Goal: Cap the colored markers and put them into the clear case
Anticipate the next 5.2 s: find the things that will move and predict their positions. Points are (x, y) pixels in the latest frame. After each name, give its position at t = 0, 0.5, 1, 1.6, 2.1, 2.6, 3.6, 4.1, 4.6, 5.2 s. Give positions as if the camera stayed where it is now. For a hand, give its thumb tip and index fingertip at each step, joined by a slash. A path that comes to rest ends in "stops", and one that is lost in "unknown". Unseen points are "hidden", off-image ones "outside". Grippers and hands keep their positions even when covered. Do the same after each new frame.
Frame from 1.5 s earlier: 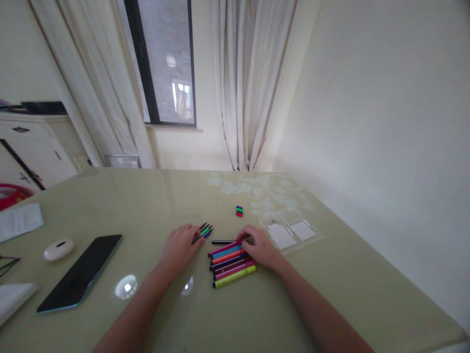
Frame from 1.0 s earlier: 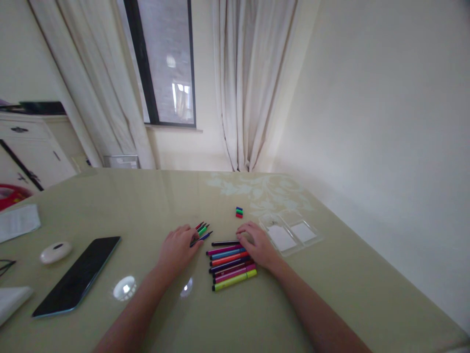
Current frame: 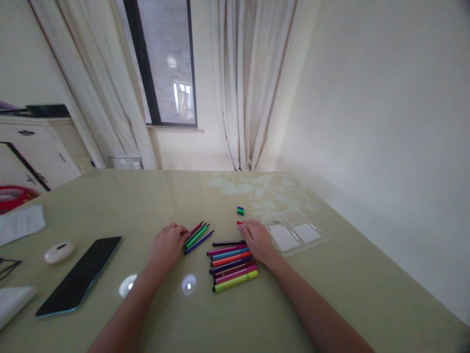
red marker: (192, 233) (208, 225) (222, 231) (227, 236) (223, 243) stops
red marker cap: (240, 224) (243, 224) (240, 229) (239, 234) (239, 243) stops
dark green marker: (195, 235) (195, 235) (195, 235) (195, 235) (195, 235) (188, 233) (215, 229) (222, 230) (227, 236) (224, 243)
dark green marker cap: (241, 214) (241, 214) (241, 214) (241, 214) (241, 214) (242, 213) (241, 226) (239, 229) (237, 237) (239, 239)
left hand: (187, 232)/(188, 236) (202, 227)/(204, 225) (214, 235)/(216, 233) (213, 234)/(218, 234) (194, 230)/(194, 233) (191, 232)/(191, 236) (212, 234)/(215, 229) (214, 237)/(217, 232) (218, 240)/(224, 238) (196, 229)/(198, 231)
right hand: (240, 225)/(237, 229) (244, 227)/(244, 227) (242, 230)/(241, 227) (241, 234)/(239, 233) (244, 227)/(240, 226) (243, 217)/(241, 215) (243, 230)/(241, 226) (240, 232)/(238, 227) (239, 237)/(237, 235) (239, 240)/(237, 238)

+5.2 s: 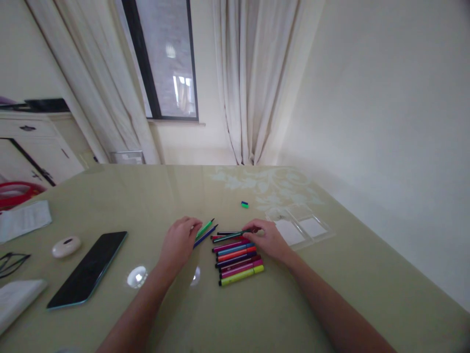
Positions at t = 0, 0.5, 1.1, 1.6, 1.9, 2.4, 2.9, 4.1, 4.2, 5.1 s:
bright green marker: (203, 230) (203, 226) (224, 225) (226, 226) (232, 229) (232, 229) (233, 237) (233, 237) (233, 237) hidden
bright green marker cap: (245, 206) (245, 205) (248, 221) (245, 221) (242, 227) (242, 227) (246, 234) (246, 234) (246, 234) hidden
dark blue marker: (205, 236) (205, 236) (205, 236) (205, 236) (205, 235) (206, 232) (207, 229) (229, 230) (229, 230) (236, 236)
dark blue marker cap: (245, 203) (245, 203) (245, 203) (245, 203) (245, 203) (245, 203) (245, 203) (249, 225) (248, 226) (245, 233)
left hand: (200, 223)/(202, 226) (199, 228)/(200, 230) (218, 227)/(221, 223) (219, 229)/(222, 225) (222, 232)/(226, 228) (220, 229)/(225, 227) (202, 231)/(201, 235) (223, 234)/(224, 232) (223, 235)/(225, 233) (226, 238)/(231, 237)
right hand: (244, 234)/(242, 232) (245, 209)/(243, 205) (250, 222)/(247, 220) (248, 223)/(246, 220) (246, 227)/(243, 224) (246, 225)/(243, 224) (248, 220)/(245, 222) (252, 229)/(249, 224) (251, 231)/(247, 226) (247, 234)/(246, 231)

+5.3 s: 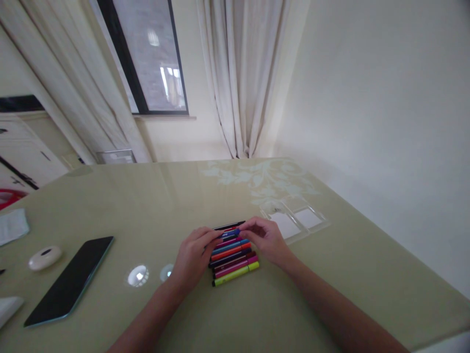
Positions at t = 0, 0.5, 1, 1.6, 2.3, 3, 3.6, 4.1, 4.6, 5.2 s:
clear plastic case: (295, 221) (295, 221) (295, 221) (295, 221) (295, 221) (295, 221) (289, 224) (259, 232) (255, 233) (261, 235)
red marker: hidden hidden hidden hidden hidden hidden hidden (185, 214) (176, 223) (176, 223)
bright green marker: hidden hidden (235, 230) (227, 231) hidden hidden (194, 215) (190, 215) (182, 224) (182, 224)
light blue marker: (230, 246) (230, 246) (239, 244) (235, 246) (234, 247) hidden hidden (199, 219) hidden hidden
orange marker: (231, 252) (231, 252) (240, 250) (236, 251) (235, 252) (230, 239) (197, 222) (201, 223) (195, 233) (195, 233)
dark purple marker: (230, 258) (230, 258) hidden hidden hidden hidden (202, 229) (206, 232) (209, 229) (215, 226)
pink marker: (235, 268) (235, 268) (242, 267) (237, 269) (244, 267) (231, 247) hidden hidden hidden hidden
yellow marker: (236, 275) (236, 275) (244, 274) (238, 277) (254, 272) hidden hidden (201, 229) hidden hidden
left hand: (219, 237)/(224, 234) (240, 265)/(235, 227) (242, 274)/(238, 232) (226, 236)/(218, 216) (247, 268)/(236, 226) (236, 248)/(228, 232) (201, 229)/(189, 219) (206, 232)/(198, 216) (210, 236)/(208, 235) (214, 230)/(212, 229)
right hand: (239, 234)/(240, 231) (242, 229)/(241, 229) (241, 224)/(235, 221) (240, 221)/(233, 215) (237, 222)/(229, 221) (232, 229)/(225, 224) (285, 214)/(286, 213) (261, 224)/(257, 217) (256, 227)/(252, 217) (249, 224)/(248, 219)

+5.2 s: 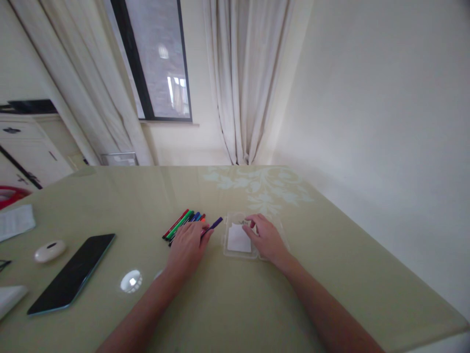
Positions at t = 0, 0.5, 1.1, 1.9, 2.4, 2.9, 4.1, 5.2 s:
dark purple marker: (211, 227) (228, 236) (243, 234) (234, 243) stops
pink marker: hidden (196, 242) (196, 242) (196, 242) (196, 242) (196, 242) (224, 239) (240, 242)
left hand: (211, 231)/(209, 231) (226, 246)/(227, 239) (230, 264)/(231, 243) (231, 265)/(239, 252) (233, 266)/(239, 253) (234, 266)/(240, 254) (226, 243)/(224, 239) (236, 269)/(244, 250)
right hand: (245, 227)/(244, 222) (244, 219)/(240, 219) (254, 216)/(250, 216) (236, 231)/(232, 224) (235, 235)/(230, 229) (235, 235)/(230, 228) (236, 226)/(234, 222) (239, 226)/(236, 221)

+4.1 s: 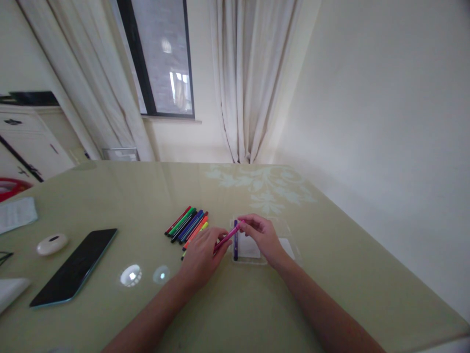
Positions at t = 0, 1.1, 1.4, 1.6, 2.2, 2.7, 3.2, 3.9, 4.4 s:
pink marker: (228, 237) (243, 241) stops
yellow marker: (198, 234) (198, 234) (198, 234) (198, 234) (208, 232) (214, 230) (233, 235) (255, 238) (247, 243)
left hand: (230, 241)/(227, 237) (238, 267)/(246, 248) (239, 268)/(246, 250) (240, 268)/(247, 248) (216, 234)/(217, 233) (211, 231)/(206, 237) (232, 243)/(231, 238) (239, 270)/(246, 249) (237, 266)/(249, 248)
right hand: (239, 224)/(237, 221) (241, 224)/(238, 219) (240, 228)/(237, 222) (240, 230)/(238, 224) (244, 226)/(240, 225) (245, 222)/(242, 224) (244, 221)/(243, 221) (253, 215)/(251, 214) (246, 226)/(244, 221)

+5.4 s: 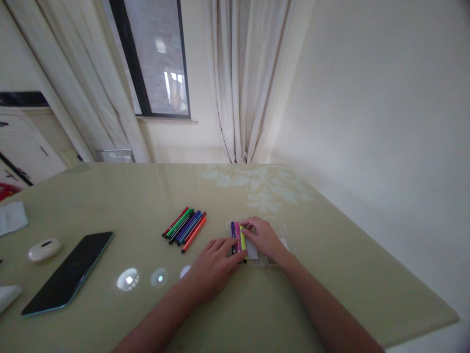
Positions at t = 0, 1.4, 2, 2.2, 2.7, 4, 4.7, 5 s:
orange marker: (194, 234) (243, 230) (246, 243) (244, 244) stops
maroon marker: (193, 229) (193, 229) (193, 229) (193, 229) (193, 229) (250, 238) (246, 246) (246, 245)
left hand: (233, 263)/(247, 254) (235, 252)/(237, 243) (237, 265)/(248, 248) (235, 265)/(248, 251) (223, 242)/(226, 235) (238, 269)/(243, 250) (236, 267)/(250, 255) (230, 251)/(234, 239)
right hand: (242, 230)/(238, 226) (251, 212)/(247, 211) (243, 225)/(241, 223) (242, 231)/(238, 225) (243, 230)/(241, 229) (252, 213)/(252, 213) (245, 230)/(243, 231) (244, 228)/(243, 230)

